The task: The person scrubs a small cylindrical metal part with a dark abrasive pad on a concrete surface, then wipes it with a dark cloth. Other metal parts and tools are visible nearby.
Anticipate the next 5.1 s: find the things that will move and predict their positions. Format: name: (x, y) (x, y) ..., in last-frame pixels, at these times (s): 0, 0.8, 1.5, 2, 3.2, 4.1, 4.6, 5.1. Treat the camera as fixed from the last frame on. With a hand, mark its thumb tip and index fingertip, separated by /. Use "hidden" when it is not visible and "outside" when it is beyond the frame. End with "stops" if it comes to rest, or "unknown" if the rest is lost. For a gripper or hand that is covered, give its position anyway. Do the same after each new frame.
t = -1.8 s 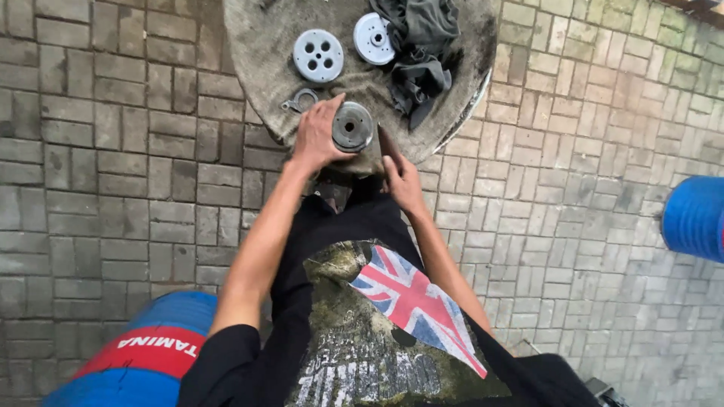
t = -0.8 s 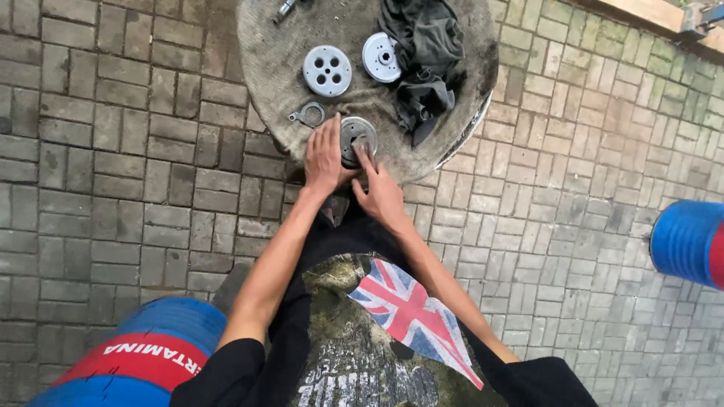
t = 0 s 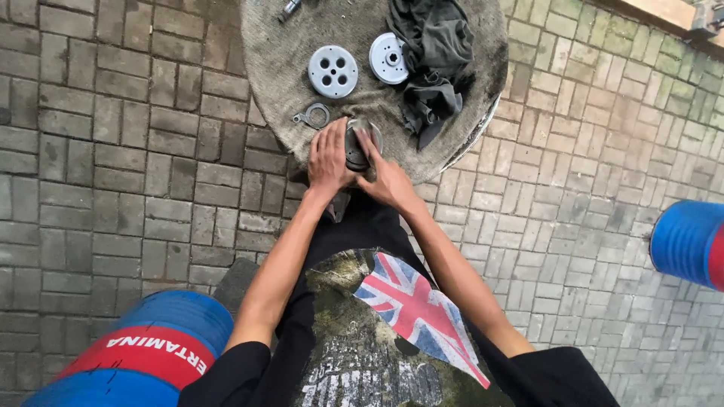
brownish abrasive pad: (362, 141) (367, 145) (371, 151) (373, 155) (363, 136) stops
left hand: (364, 166)/(343, 119) (361, 170)/(345, 118) (363, 172)/(345, 119) (364, 174)/(345, 118) (355, 176)/(346, 117) stops
right hand: (352, 180)/(359, 130) (355, 179)/(361, 131) (359, 193)/(365, 140) (362, 194)/(365, 141) (348, 180)/(354, 121) (352, 186)/(358, 126) (350, 184)/(356, 122) (355, 178)/(360, 123)

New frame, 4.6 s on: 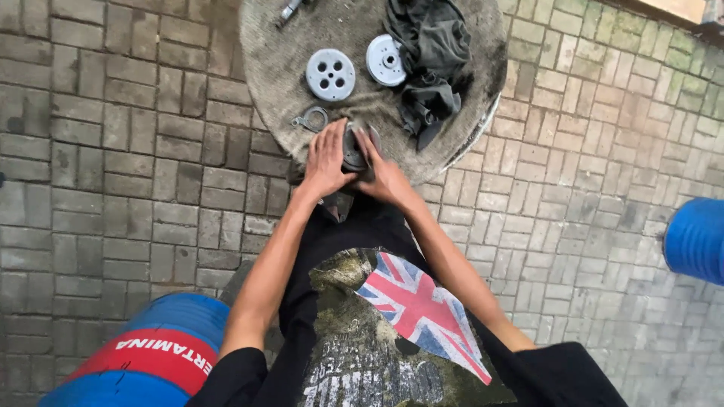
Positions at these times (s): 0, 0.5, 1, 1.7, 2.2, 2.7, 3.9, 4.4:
brownish abrasive pad: (362, 140) (362, 136) (362, 139) (365, 143) (363, 148) (362, 142) (371, 154) (367, 148)
left hand: (354, 177)/(345, 119) (355, 177)/(345, 118) (354, 177)/(345, 119) (355, 176)/(345, 118) (353, 173)/(345, 116) (355, 175)/(346, 117) (310, 334)/(309, 330) (335, 292)/(337, 284)
right hand: (349, 185)/(354, 123) (355, 179)/(358, 124) (349, 190)/(356, 127) (352, 196)/(360, 133) (354, 197)/(357, 135) (353, 191)/(356, 131) (369, 202)/(367, 151) (361, 188)/(366, 141)

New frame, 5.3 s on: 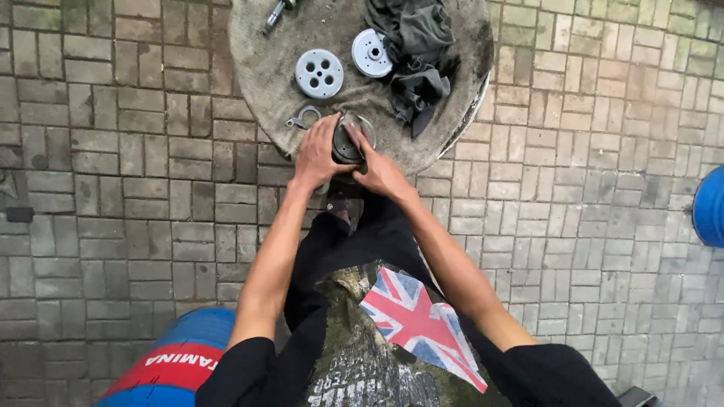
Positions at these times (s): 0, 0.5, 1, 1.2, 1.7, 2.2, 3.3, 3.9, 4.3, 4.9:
brownish abrasive pad: (353, 132) (349, 138) (359, 136) (343, 144) (354, 133) (352, 137) (362, 137) (343, 141) (340, 144) (364, 129)
left hand: (358, 171)/(339, 114) (355, 170)/(338, 115) (359, 170)/(338, 114) (352, 166)/(337, 116) (354, 169)/(338, 112) (356, 170)/(339, 114) (358, 166)/(338, 114) (350, 154)/(337, 114) (348, 148)/(325, 105) (361, 165)/(325, 103)
right hand: (349, 173)/(348, 121) (353, 183)/(347, 130) (355, 180)/(356, 130) (340, 185)/(343, 135) (349, 175)/(350, 127) (345, 180)/(351, 132) (351, 172)/(361, 124) (334, 185)/(341, 140) (337, 187)/(343, 139) (348, 173)/(360, 119)

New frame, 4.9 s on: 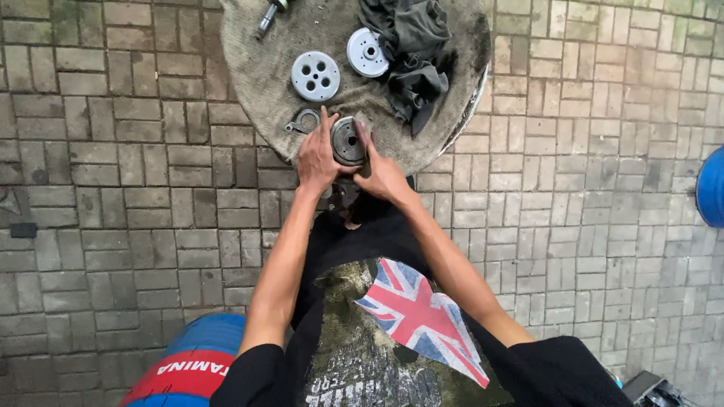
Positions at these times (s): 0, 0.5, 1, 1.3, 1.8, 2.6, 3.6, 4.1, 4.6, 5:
brownish abrasive pad: (363, 132) (341, 136) (343, 131) (337, 134) (340, 132) (354, 142) (345, 169) (356, 131) (351, 139) (343, 159)
left hand: (361, 167)/(323, 108) (358, 165)/(321, 107) (357, 155)/(320, 108) (350, 164)/(319, 113) (340, 141)/(320, 113) (355, 171)/(320, 108) (347, 152)/(325, 113) (360, 166)/(322, 110) (359, 164)/(323, 109) (339, 147)/(324, 111)
right hand: (349, 177)/(359, 122) (344, 182)/(341, 131) (339, 178)/(342, 123) (327, 184)/(333, 130) (333, 179)/(342, 130) (343, 187)/(352, 141) (347, 205)/(343, 160) (349, 177)/(354, 128) (348, 187)/(351, 138) (348, 182)/(343, 157)

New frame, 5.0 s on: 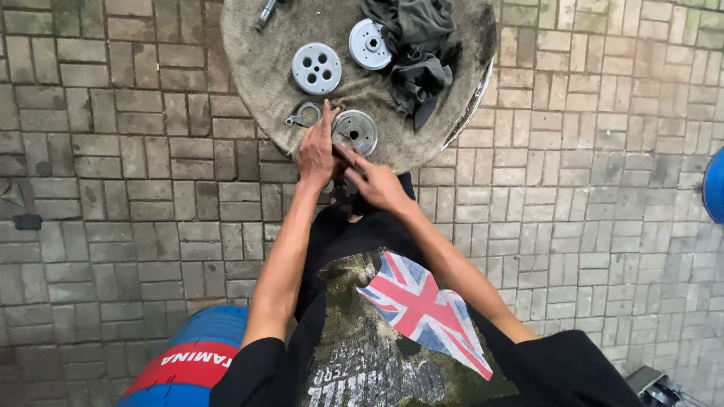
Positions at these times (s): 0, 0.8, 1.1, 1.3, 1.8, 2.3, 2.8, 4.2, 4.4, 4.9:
brownish abrasive pad: (344, 154) (385, 121) stops
small dark grey cloth: (420, 81) (420, 76) (447, 58) (429, 106) (371, 156) (376, 155) (378, 143) (367, 147) stops
left hand: (340, 142)/(324, 105) (365, 165)/(326, 103) (365, 164)/(329, 103) (365, 166)/(328, 103) (361, 163)/(326, 102) (364, 164)/(329, 105) (363, 165)/(329, 105) (362, 166)/(315, 107) stops
right hand: (349, 177)/(344, 153) (430, 80)/(438, 71) (491, 45)/(497, 39) (447, 93)/(452, 75) (355, 151)/(372, 149) (360, 137)/(388, 125) (359, 111)/(394, 84) (343, 115)/(372, 76) (343, 122)/(373, 76) (352, 159)/(377, 102)

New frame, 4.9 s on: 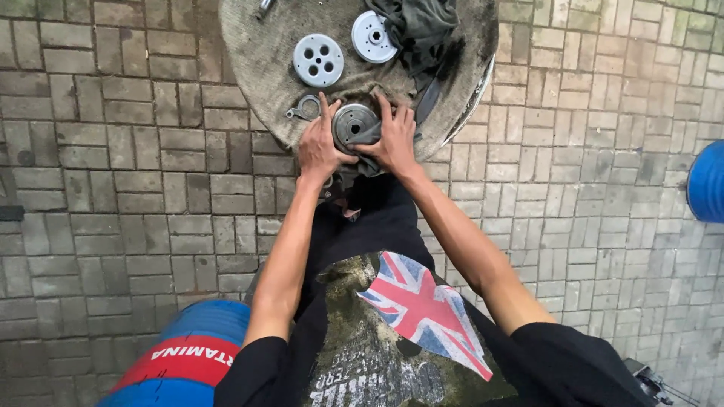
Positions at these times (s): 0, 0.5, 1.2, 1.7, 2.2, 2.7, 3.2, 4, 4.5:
small dark grey cloth: (372, 140) (373, 137) (433, 102) (403, 100) (414, 95) stops
dark scrub brush: (429, 99) (429, 99) (429, 99) (429, 99) (429, 99) (453, 77) (502, 40) (406, 88) (384, 92)
left hand: (357, 158)/(321, 94) (363, 157)/(322, 93) (368, 155)/(328, 92) (367, 157)/(330, 92) (368, 156)/(331, 92) (362, 160)/(340, 86) (346, 155)/(342, 81) (384, 141)/(331, 109) (383, 142)/(331, 110)
right hand: (353, 150)/(378, 92) (352, 129)/(377, 104) (461, 108)/(462, 99) (378, 148)/(383, 145) (444, 101)/(447, 91) (432, 93)/(452, 88) (475, 78)/(498, 58) (414, 113)/(399, 89) (394, 117)/(375, 96)

